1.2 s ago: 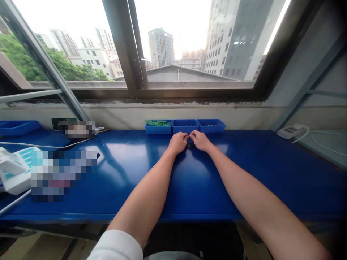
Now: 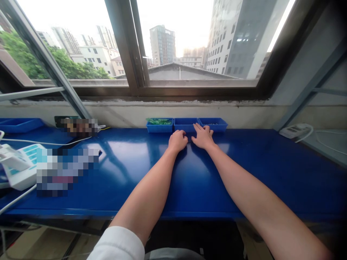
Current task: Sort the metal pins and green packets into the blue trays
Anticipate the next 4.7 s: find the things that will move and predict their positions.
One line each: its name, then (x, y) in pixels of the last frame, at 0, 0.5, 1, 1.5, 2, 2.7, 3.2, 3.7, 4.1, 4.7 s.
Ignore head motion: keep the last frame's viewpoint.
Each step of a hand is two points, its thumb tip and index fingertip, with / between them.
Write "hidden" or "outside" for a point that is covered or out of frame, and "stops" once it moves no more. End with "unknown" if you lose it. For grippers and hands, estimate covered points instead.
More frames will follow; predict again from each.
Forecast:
small metal pin: hidden hidden hidden (191, 132) (194, 125) hidden hidden hidden hidden hidden
left hand: (184, 137)/(186, 134) (183, 137)/(185, 134) (183, 136)/(184, 134) (191, 135)/(192, 136) (190, 133)/(187, 129) (190, 139)/(188, 137) (190, 141)/(190, 139) (190, 141)/(190, 139) (190, 141)/(190, 139) (168, 136)/(169, 134)
right hand: (192, 136)/(193, 124) (190, 137)/(189, 132) (187, 142)/(188, 143) (191, 130)/(193, 137) (198, 125)/(197, 125) (199, 131)/(198, 128) (192, 139)/(189, 140) (192, 139)/(189, 140) (192, 139)/(188, 140) (198, 144)/(196, 142)

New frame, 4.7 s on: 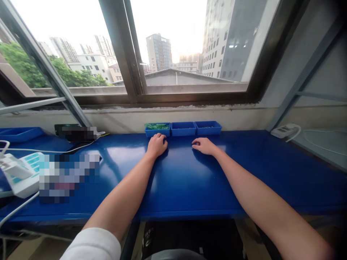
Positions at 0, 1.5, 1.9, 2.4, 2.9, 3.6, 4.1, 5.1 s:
blue plastic tray: (157, 130) (164, 144) (178, 145) (184, 143) (184, 140) (184, 136) (184, 136) (185, 139)
bunch of green packets: (157, 126) (169, 139) (182, 140) (183, 139) (183, 137) (184, 137) (184, 137) (184, 154)
left hand: (166, 141)/(167, 138) (168, 137)/(164, 143) (176, 131)/(170, 131) (172, 134)/(170, 143) (172, 137)/(171, 141) (173, 138)/(170, 139) (174, 139)/(170, 139) (170, 142)/(168, 142)
right hand: (194, 146)/(192, 145) (190, 142)/(191, 146) (190, 139)/(190, 134) (196, 135)/(195, 136) (191, 137)/(196, 133) (191, 139)/(199, 130) (192, 141)/(198, 130) (203, 137)/(203, 138)

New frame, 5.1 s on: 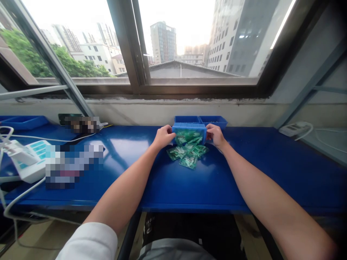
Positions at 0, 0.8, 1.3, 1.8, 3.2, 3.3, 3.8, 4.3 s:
blue plastic tray: (189, 133) (191, 136) (195, 134) (193, 131) (154, 125) (157, 125) (158, 124) (160, 123)
left hand: (173, 135)/(172, 135) (176, 146)/(172, 143) (175, 141)/(174, 140) (178, 139)/(174, 136) (146, 126)/(143, 126) (145, 123)/(140, 125) (170, 124)/(163, 122) (173, 128)/(168, 121)
right hand: (208, 131)/(208, 132) (205, 124)/(200, 131) (212, 120)/(203, 125) (211, 118)/(203, 127) (202, 128)/(203, 128) (201, 129)/(202, 129) (192, 135)/(195, 134) (191, 132)/(191, 131)

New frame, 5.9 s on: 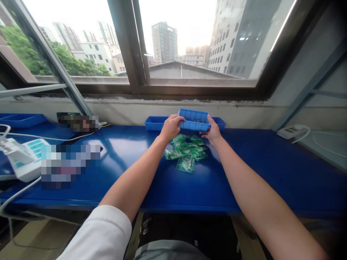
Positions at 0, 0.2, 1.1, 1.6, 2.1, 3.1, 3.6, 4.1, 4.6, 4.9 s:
blue plastic tray: (194, 121) (196, 124) (191, 128) (188, 132) (186, 132) stops
bunch of metal pins: (196, 121) (201, 126) (199, 134) (194, 139) (193, 141) (193, 143) (192, 145) (192, 147) hidden hidden
left hand: (181, 122)/(185, 121) (182, 125)/(187, 124) (202, 147)/(199, 144) (196, 144)/(196, 134) (197, 147)/(196, 136) (196, 148)/(195, 139) (196, 149)/(194, 143) (196, 152)/(196, 144) (197, 153)/(194, 148) (197, 150)/(196, 145)
right hand: (208, 116)/(202, 122) (205, 122)/(203, 122) (201, 128)/(205, 124) (199, 132)/(200, 122) (199, 136)/(197, 125) (198, 137)/(196, 125) (198, 137)/(196, 125) (198, 136)/(198, 126) stops

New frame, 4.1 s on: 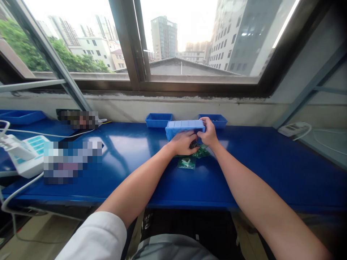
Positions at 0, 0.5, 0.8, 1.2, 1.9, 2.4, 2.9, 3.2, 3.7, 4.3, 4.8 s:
blue plastic tray: (185, 129) (186, 128) (186, 128) (188, 127) (190, 128) (198, 123) (193, 124) (192, 125) (192, 121) (192, 117) (185, 119)
bunch of metal pins: (194, 144) hidden hidden hidden hidden (187, 147) stops
left hand: (198, 149)/(197, 141) (198, 150)/(195, 145) (198, 147)/(198, 142) (198, 147)/(194, 146) (198, 143)/(193, 146) (191, 134)/(193, 132) (170, 117)/(166, 113) (170, 119)/(172, 121) (175, 120)/(174, 127) (170, 120)/(170, 119) (169, 129)/(164, 120)
right hand: (200, 133)/(200, 123) (200, 133)/(202, 123) (200, 133)/(202, 123) (201, 131)/(203, 122) (204, 130)/(205, 121) (209, 124)/(213, 118) (205, 126)/(209, 118) (204, 127)/(208, 118) (204, 119)/(211, 111) (199, 122)/(200, 121) (190, 120)/(193, 119)

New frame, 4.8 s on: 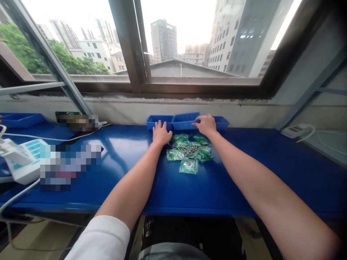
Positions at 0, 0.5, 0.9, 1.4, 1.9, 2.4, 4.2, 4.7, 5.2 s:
blue plastic tray: (216, 123) (216, 123) (216, 123) (216, 123) (225, 128) (229, 122) (199, 133) (197, 132) (200, 134)
left hand: (170, 131)/(165, 122) (172, 133)/(168, 122) (175, 134)/(170, 122) (175, 135)/(170, 122) (174, 135)/(170, 122) (172, 133)/(170, 121) (177, 125)/(180, 123) (181, 125)/(183, 118) (181, 124)/(183, 127)
right hand: (192, 122)/(195, 121) (197, 124)/(200, 120) (194, 130)/(194, 121) (213, 128)/(215, 124) (215, 133)/(217, 128) (215, 127)/(216, 123) (205, 116)/(198, 124) unknown

